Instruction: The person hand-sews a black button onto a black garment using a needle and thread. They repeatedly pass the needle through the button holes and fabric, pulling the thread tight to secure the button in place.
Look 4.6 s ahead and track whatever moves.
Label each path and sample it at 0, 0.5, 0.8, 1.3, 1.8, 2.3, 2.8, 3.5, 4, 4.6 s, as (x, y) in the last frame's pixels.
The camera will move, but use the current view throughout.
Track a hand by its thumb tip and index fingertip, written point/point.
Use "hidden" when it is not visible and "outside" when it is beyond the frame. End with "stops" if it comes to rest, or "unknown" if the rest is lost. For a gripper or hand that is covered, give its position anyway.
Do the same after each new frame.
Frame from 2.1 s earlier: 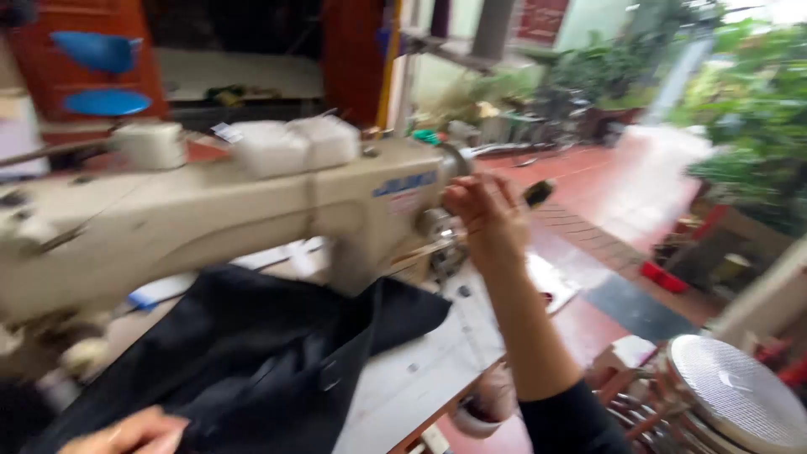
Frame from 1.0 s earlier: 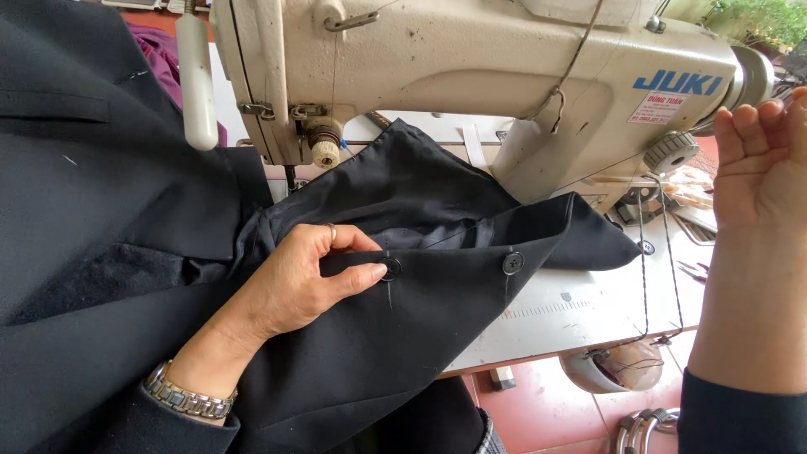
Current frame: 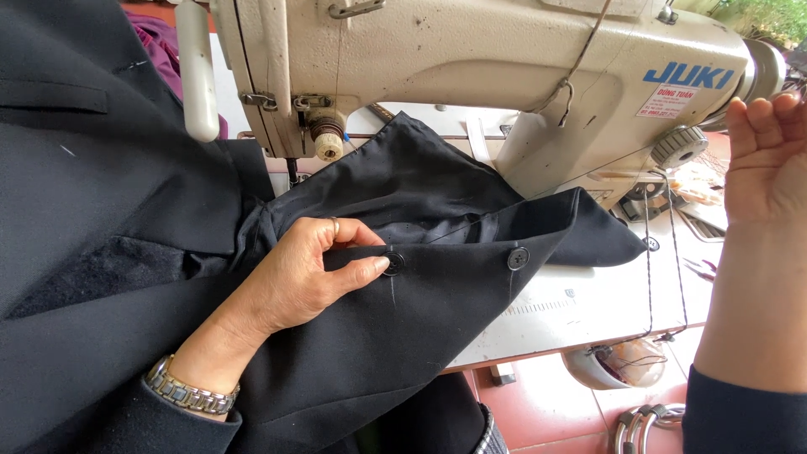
black jacket: (343, 315) (343, 317) (342, 316) (342, 315) (343, 318) (343, 321) (343, 320) (336, 309) (358, 304) (360, 303)
black button: (393, 262) (394, 264) (392, 263) (393, 263) (394, 266) (393, 269) (393, 267) (386, 255) (410, 244) (410, 244)
sewing needle with black thread: hidden hidden (396, 229) (395, 239) (395, 247) (392, 250) (393, 250) (408, 251) (418, 251) (453, 243)
left hand: (387, 263)/(388, 262) (386, 264)/(390, 261) (386, 262)/(390, 257) (385, 263)/(389, 257) (385, 265)/(394, 257) (387, 268)/(391, 262) (386, 266)/(392, 262) (378, 253)/(380, 254) (403, 242)/(407, 244) (403, 240)/(401, 245)
right hand: outside/(792, 98) (456, 199)/(442, 201) (405, 220)/(403, 227) (408, 233)/(400, 239) (402, 238)/(403, 247) (400, 241)/(399, 250) (398, 244)/(400, 248) (435, 197)/(429, 189) (424, 254)/(422, 242) (460, 240)/(463, 243)

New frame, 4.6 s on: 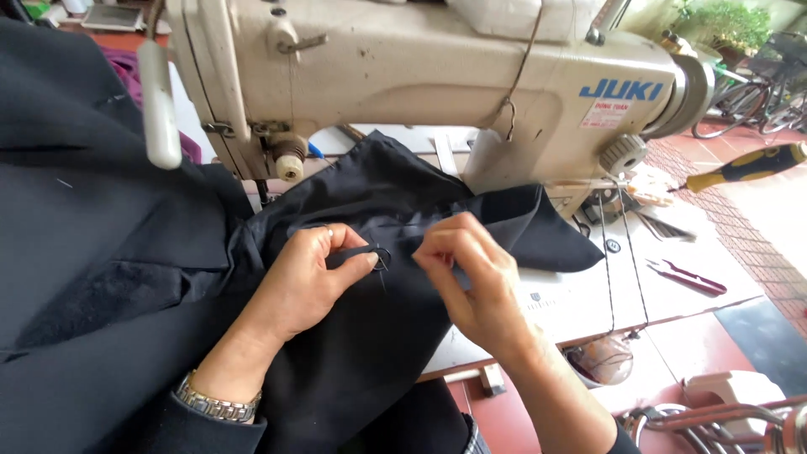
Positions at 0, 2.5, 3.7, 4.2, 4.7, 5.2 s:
black jacket: (334, 318) (345, 337) (347, 329) (346, 326) (348, 325) (349, 331)
sewing needle with black thread: (412, 256) hidden hidden (396, 278) stops
left hand: (374, 255)/(373, 260) (377, 272)/(366, 268) (377, 268)/(365, 270) (378, 265)/(372, 268) (381, 267)/(370, 264) (383, 269)/(364, 266)
right hand: (419, 253)/(422, 256) (789, 251)/(787, 237) (719, 272)/(729, 297) (413, 293)/(409, 305) (410, 289)/(405, 296) (415, 291)/(409, 298)

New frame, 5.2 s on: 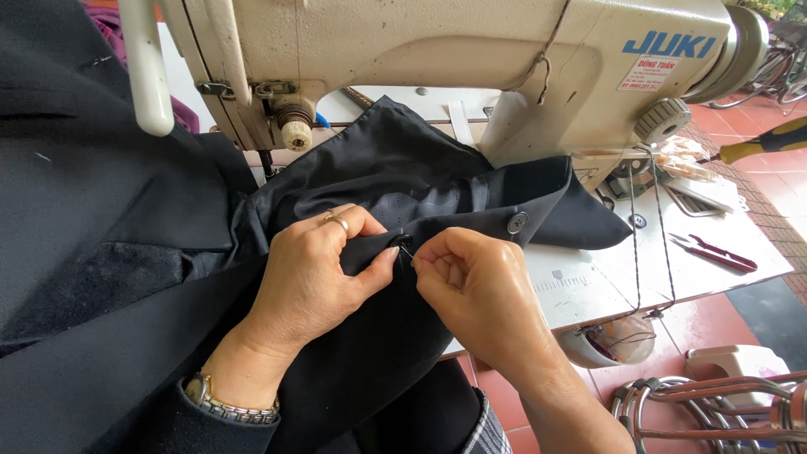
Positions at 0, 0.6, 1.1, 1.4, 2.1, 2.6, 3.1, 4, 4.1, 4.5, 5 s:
black jacket: (357, 318) (354, 314) (355, 318) (360, 322) (353, 309) (347, 299) (351, 292) (354, 293) (354, 295) (355, 303) (356, 303)
sewing needle with black thread: (409, 253) (406, 254) (405, 254) (411, 258) (408, 246) (399, 230) (405, 227) (416, 225) (419, 234) (429, 248) (417, 251)
left hand: (393, 250)/(372, 247) (388, 248)/(376, 247) (387, 254)/(379, 256) (393, 263)/(376, 254) (384, 241)/(376, 247) (382, 248)/(398, 221) (393, 241)/(398, 226) (387, 232)/(383, 227) (385, 235)/(385, 238) (387, 254)/(388, 227) (385, 255)/(394, 224)
right hand: (428, 273)/(421, 282) (421, 269)/(430, 285) (414, 263)/(424, 278) (414, 260)/(427, 274) (418, 245)/(427, 258) (407, 217)/(406, 225) (416, 207)/(412, 218) (425, 222)/(427, 226) (430, 234)/(433, 237) (445, 252)/(457, 267) (437, 257)/(450, 267)

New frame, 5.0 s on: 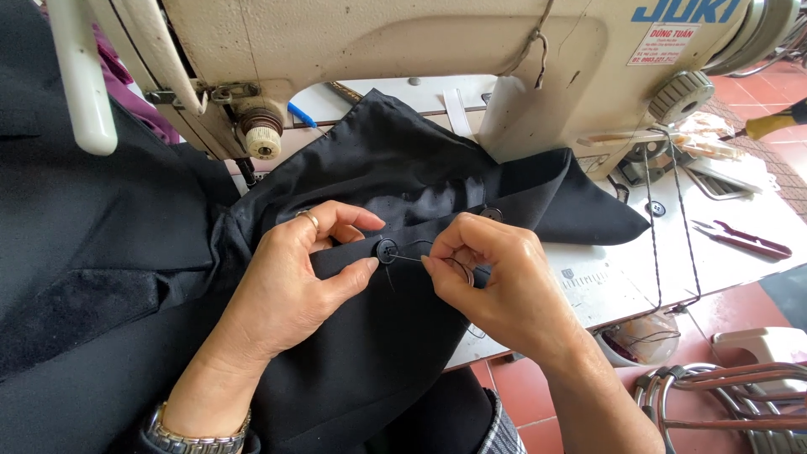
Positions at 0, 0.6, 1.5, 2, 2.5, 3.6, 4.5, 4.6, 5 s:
black jacket: (344, 318) (342, 311) (344, 313) (339, 322) (341, 323) (341, 358) (317, 326) stops
black button: (386, 251) (386, 247) (384, 251) (380, 257) (386, 252) (398, 288) (374, 258) stops
sewing needle with black thread: (407, 259) (395, 234) (392, 238) (389, 255) (392, 257) (386, 261) (694, 1) outside outside
left hand: (374, 263)/(382, 230) (379, 260)/(386, 237) (380, 259)/(386, 240) (371, 260)/(373, 236) (371, 254)/(356, 250) (368, 276)/(372, 296) (354, 239)/(311, 285) stops
right hand: (430, 264)/(444, 275) (400, 214)/(409, 225) (394, 217)/(412, 231) (397, 252)/(418, 269) (401, 259)/(409, 269) (395, 254)/(397, 249) (682, 7)/(674, 28) outside/(720, 11) outside

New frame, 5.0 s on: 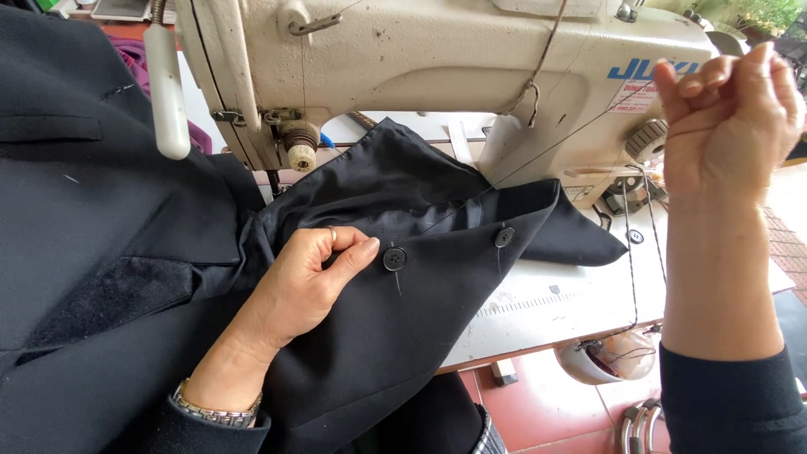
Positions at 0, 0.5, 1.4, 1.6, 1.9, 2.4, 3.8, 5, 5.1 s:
sewing needle with black thread: (765, 50) (624, 122) (395, 238) (395, 238) (396, 237) (398, 243) (398, 250) (380, 260) (376, 260)
left hand: (379, 240)/(339, 277) (383, 241)/(371, 275) (392, 262)/(394, 256) (393, 262)/(393, 255) (391, 263)/(393, 254) (390, 265)/(395, 255) (392, 264)/(396, 257) (382, 257)/(378, 264) (382, 260)/(378, 265)
right hand: (755, 48)/(742, 59) (532, 140)/(527, 160) (403, 230)/(396, 237) (405, 231)/(397, 238) (404, 229)/(397, 236) (403, 237)/(399, 243) (401, 247)/(398, 252) (388, 256)/(383, 257) (384, 255)/(380, 258)

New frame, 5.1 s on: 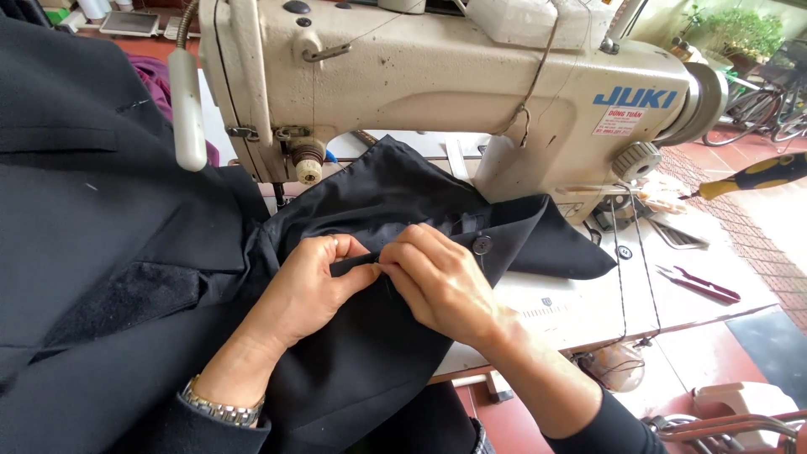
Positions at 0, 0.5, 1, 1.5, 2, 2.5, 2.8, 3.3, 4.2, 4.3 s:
black jacket: (340, 319) (351, 346) (360, 350) (348, 320) stops
sewing needle with black thread: (377, 264) (552, 223) (663, 245) hidden hidden hidden hidden (409, 260) (401, 263) (400, 262)
left hand: (382, 266)/(377, 271) (383, 275)/(374, 272) (390, 280)/(380, 283) (381, 266)/(367, 279) (373, 250)/(359, 283) (375, 247)/(350, 282) (373, 269)/(392, 239) (383, 269)/(396, 251) (383, 273)/(384, 254) (381, 273)/(381, 255)
right hand: (384, 260)/(381, 262) (541, 237)/(539, 246) (654, 255)/(641, 263) (645, 195)/(638, 201) (625, 177)/(614, 170) outside (648, 159)/(645, 152) (426, 261)/(423, 266) (419, 269)/(412, 271) (419, 268)/(412, 271)

